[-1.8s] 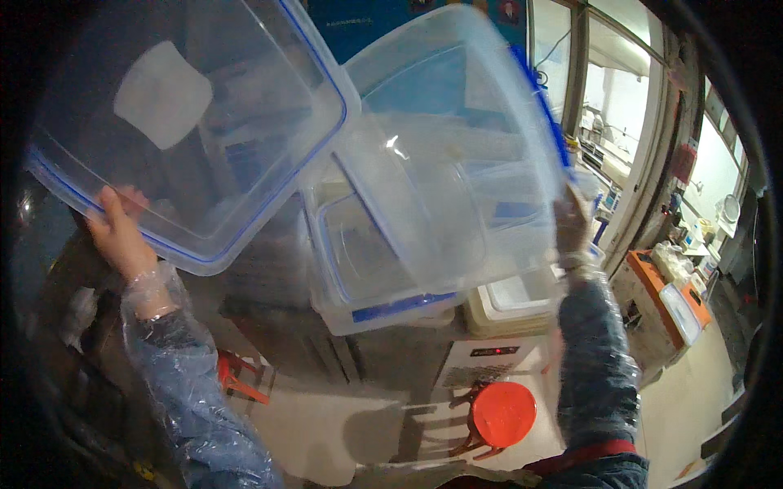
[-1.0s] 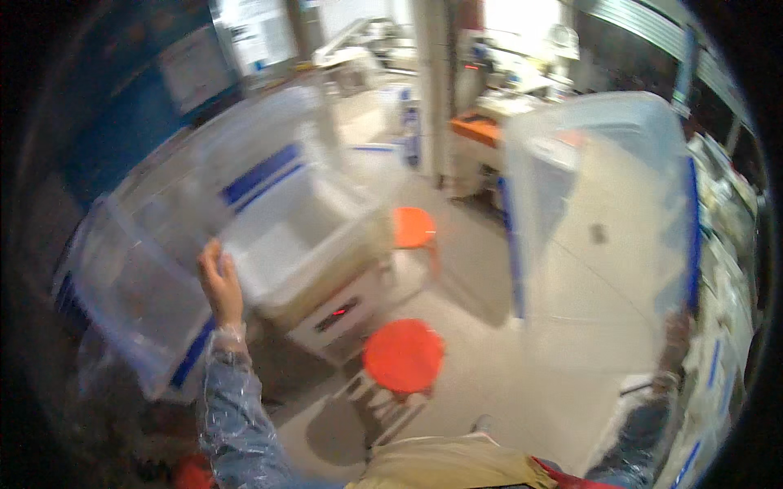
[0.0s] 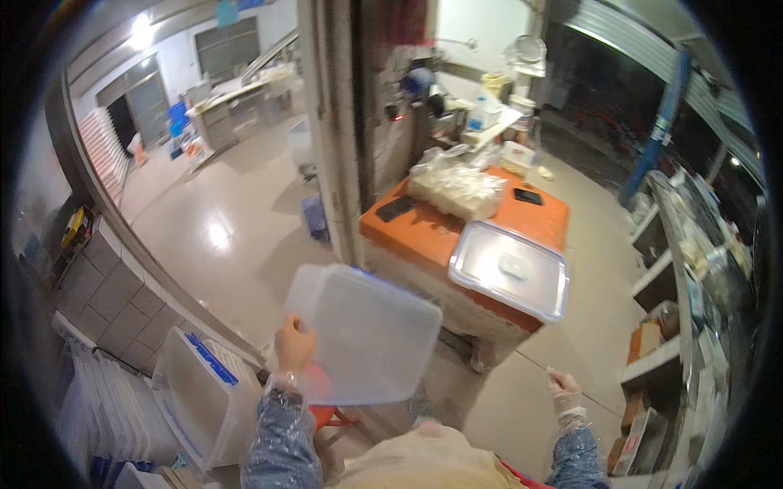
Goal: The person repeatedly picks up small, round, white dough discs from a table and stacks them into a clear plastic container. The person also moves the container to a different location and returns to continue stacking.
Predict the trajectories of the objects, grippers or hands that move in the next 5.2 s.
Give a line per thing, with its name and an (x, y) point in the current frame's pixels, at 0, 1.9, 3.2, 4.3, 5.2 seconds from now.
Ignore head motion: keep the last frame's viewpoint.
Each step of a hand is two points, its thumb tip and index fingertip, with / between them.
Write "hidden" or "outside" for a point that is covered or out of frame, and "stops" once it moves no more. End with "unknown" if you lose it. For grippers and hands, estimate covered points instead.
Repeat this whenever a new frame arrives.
clear plastic container with blue latches: (363, 336) (243, 115) (236, 90) stops
stack of white dough discs: hidden hidden (205, 109) (214, 108) (226, 88)
left hand: (311, 330)/(298, 329) (225, 120)/(222, 122) (207, 112)/(207, 114) (213, 108)/(212, 109) (217, 90)/(216, 91)
right hand: (546, 378)/(548, 369) (256, 127)/(254, 131) (241, 91)/(240, 94) (215, 107)/(213, 105) (224, 85)/(225, 87)

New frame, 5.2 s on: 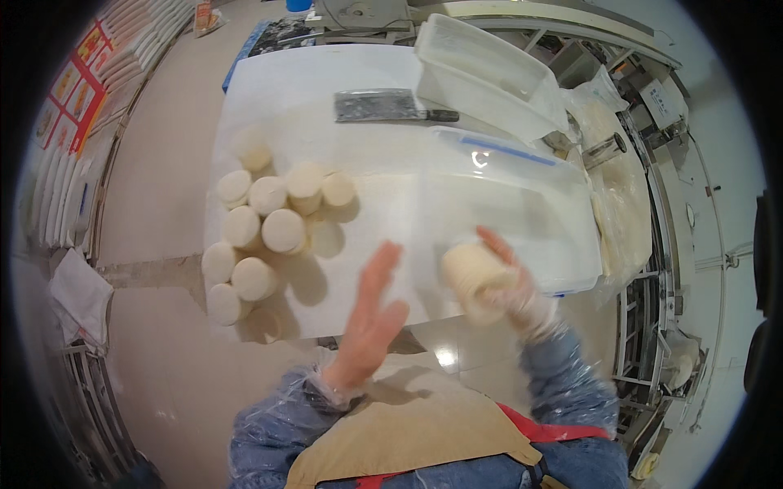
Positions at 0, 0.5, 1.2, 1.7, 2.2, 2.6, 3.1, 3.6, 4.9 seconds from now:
stack of white dough discs: (475, 279) (443, 276) (446, 265) (437, 274) stops
stack of white dough discs: (253, 279) (253, 279) (253, 279) (253, 279) (268, 272) (315, 297) (277, 303) (386, 284) (489, 225)
left hand: (395, 300)/(386, 250) (427, 273)/(411, 247) (279, 343)/(278, 330) (259, 355)/(260, 346) (283, 315)/(269, 291) (308, 359)/(307, 335) (302, 363)/(303, 347) (296, 356)/(299, 347) (433, 274)/(409, 246)
right hand: (481, 295)/(476, 227) (438, 287)/(424, 277) (450, 258)/(452, 250) (313, 308)/(319, 290) (274, 282)/(285, 268) (320, 305)/(323, 266) (306, 326)/(291, 294) (373, 286)/(383, 261) (481, 228)/(471, 211)

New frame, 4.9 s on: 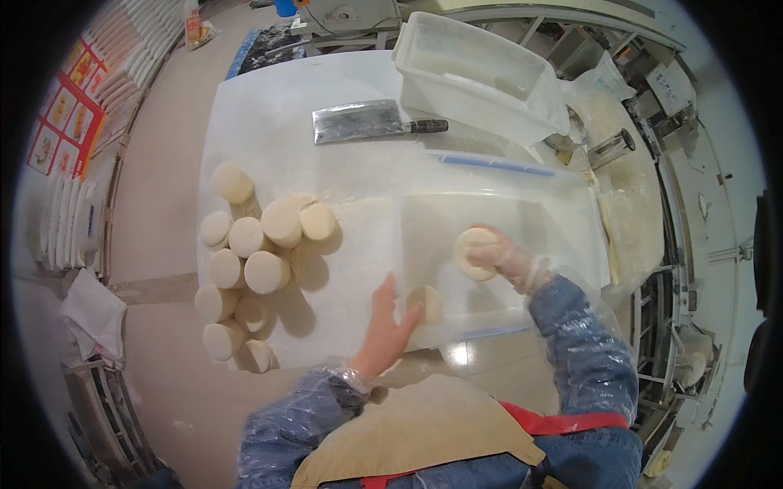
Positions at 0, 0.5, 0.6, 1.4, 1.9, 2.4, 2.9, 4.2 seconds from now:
stack of white dough discs: (477, 253) (427, 268) stops
stack of white dough discs: (266, 271) (266, 271) (266, 271) (313, 269) (314, 266) (420, 315) (423, 234) (423, 233)
stack of white dough discs: (223, 340) (223, 340) (223, 340) (223, 340) (223, 340) (223, 340) (223, 340) (285, 322)
left hand: (416, 308)/(394, 276) (412, 320)/(401, 287) (364, 322)/(353, 297) (306, 361)/(303, 332) (303, 360)/(304, 343) (369, 329)/(369, 277) (424, 310)/(401, 270) (267, 388)/(268, 369)
right hand: (467, 257)/(461, 234) (430, 233)/(433, 215) (392, 233)/(392, 235) (327, 297)/(329, 255) (333, 285)/(331, 255) (431, 315)/(443, 249) (428, 232)/(424, 231) (302, 341)/(292, 317)

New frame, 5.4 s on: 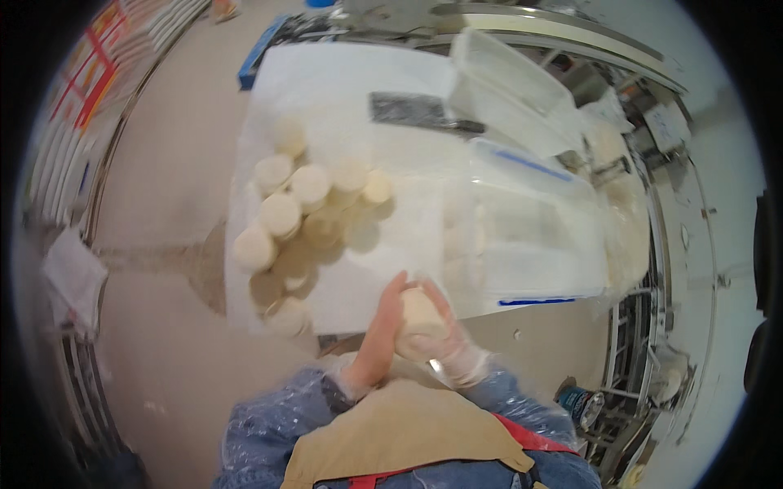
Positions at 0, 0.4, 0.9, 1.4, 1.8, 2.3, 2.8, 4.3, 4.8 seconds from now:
stack of white dough discs: (420, 320) (493, 210) (477, 184) stops
stack of white dough discs: (349, 180) (349, 180) (349, 180) (355, 185) (413, 227) (413, 177) (417, 208) hidden (495, 272)
left hand: (401, 307)/(404, 281) (471, 276)/(447, 233) (401, 265)/(383, 240) (360, 227)/(345, 205) (371, 319)/(375, 289) (366, 324)/(375, 304) (356, 317)/(363, 305) (375, 297)/(372, 273) (350, 311)/(352, 299)
right hand: (415, 339)/(429, 283) (501, 211)/(502, 213) (499, 158)/(492, 162) (352, 192)/(357, 187) (399, 227)/(424, 206) (400, 201)/(424, 183) (404, 209)/(436, 191) (374, 175)/(382, 187) (364, 183)/(366, 184)

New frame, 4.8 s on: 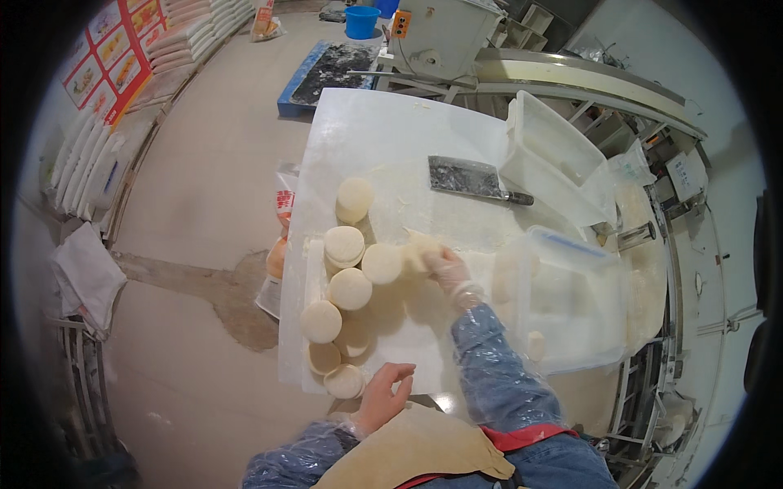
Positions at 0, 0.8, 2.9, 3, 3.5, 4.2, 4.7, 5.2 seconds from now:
stack of white dough discs: (422, 254) (452, 293) (536, 315) stops
stack of white dough discs: (382, 263) (382, 263) (382, 263) (382, 263) (384, 264) (465, 284) (456, 257) (454, 350)
left hand: (408, 378)/(410, 367) (408, 385)/(411, 378) (476, 344)/(461, 317) (455, 340)/(440, 316) (405, 303)/(383, 282) (415, 376)/(421, 367) (407, 382)/(417, 376) (437, 327)/(437, 311)
right hand: (425, 255)/(424, 252) (431, 272)/(451, 254) (538, 294)/(535, 275) (540, 276)/(536, 261) (381, 272)/(383, 259) (439, 277)/(463, 255) (439, 273)/(474, 249) (444, 358)/(465, 320)

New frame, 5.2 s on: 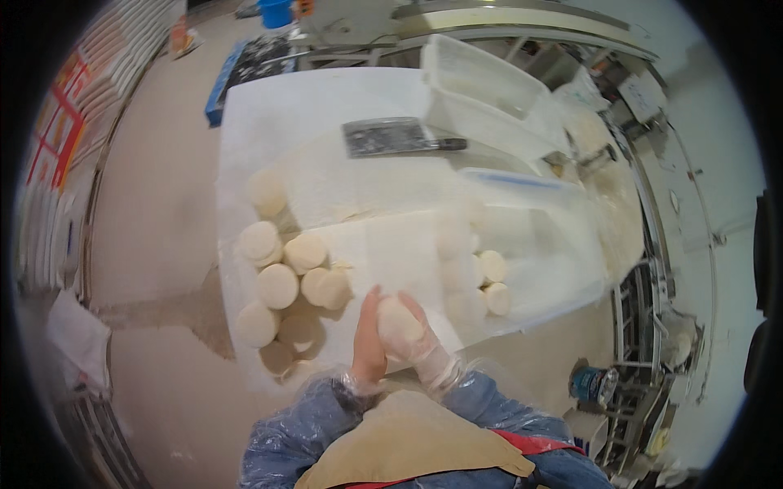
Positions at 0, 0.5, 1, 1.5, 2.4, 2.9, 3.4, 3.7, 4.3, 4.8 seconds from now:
stack of white dough discs: (399, 325) (503, 238) hidden hidden hidden hidden hidden hidden hidden (492, 247)
short stack of white dough discs: (298, 330) (298, 330) (298, 330) (308, 320) (285, 349) (316, 367) (333, 349) (342, 347) (314, 366) (435, 369)
short stack of white dough discs: (276, 357) (276, 357) (276, 357) (276, 357) (272, 361) (317, 369) (333, 353) (343, 350) (314, 368) (435, 370)
short stack of white dough discs: (303, 379) (303, 379) (303, 379) (303, 379) (303, 379) (328, 363) (345, 345) (355, 344) (328, 349) (429, 364)
left hand: (376, 304)/(378, 285) (476, 304)/(446, 268) (365, 370)/(352, 356) (309, 378)/(298, 372) (309, 391)/(300, 380) (316, 389)/(303, 374) (324, 410)/(317, 394) (316, 412)/(314, 399) (348, 386)/(345, 373) (394, 376)/(384, 327)
right hand: (397, 334)/(413, 288) (499, 241)/(496, 237) (454, 277)/(449, 285) (310, 306)/(321, 302) (286, 341)/(290, 335) (325, 362)/(324, 334) (332, 350)/(323, 323) (344, 340)/(335, 318) (337, 327)/(365, 318) (443, 374)/(438, 315)

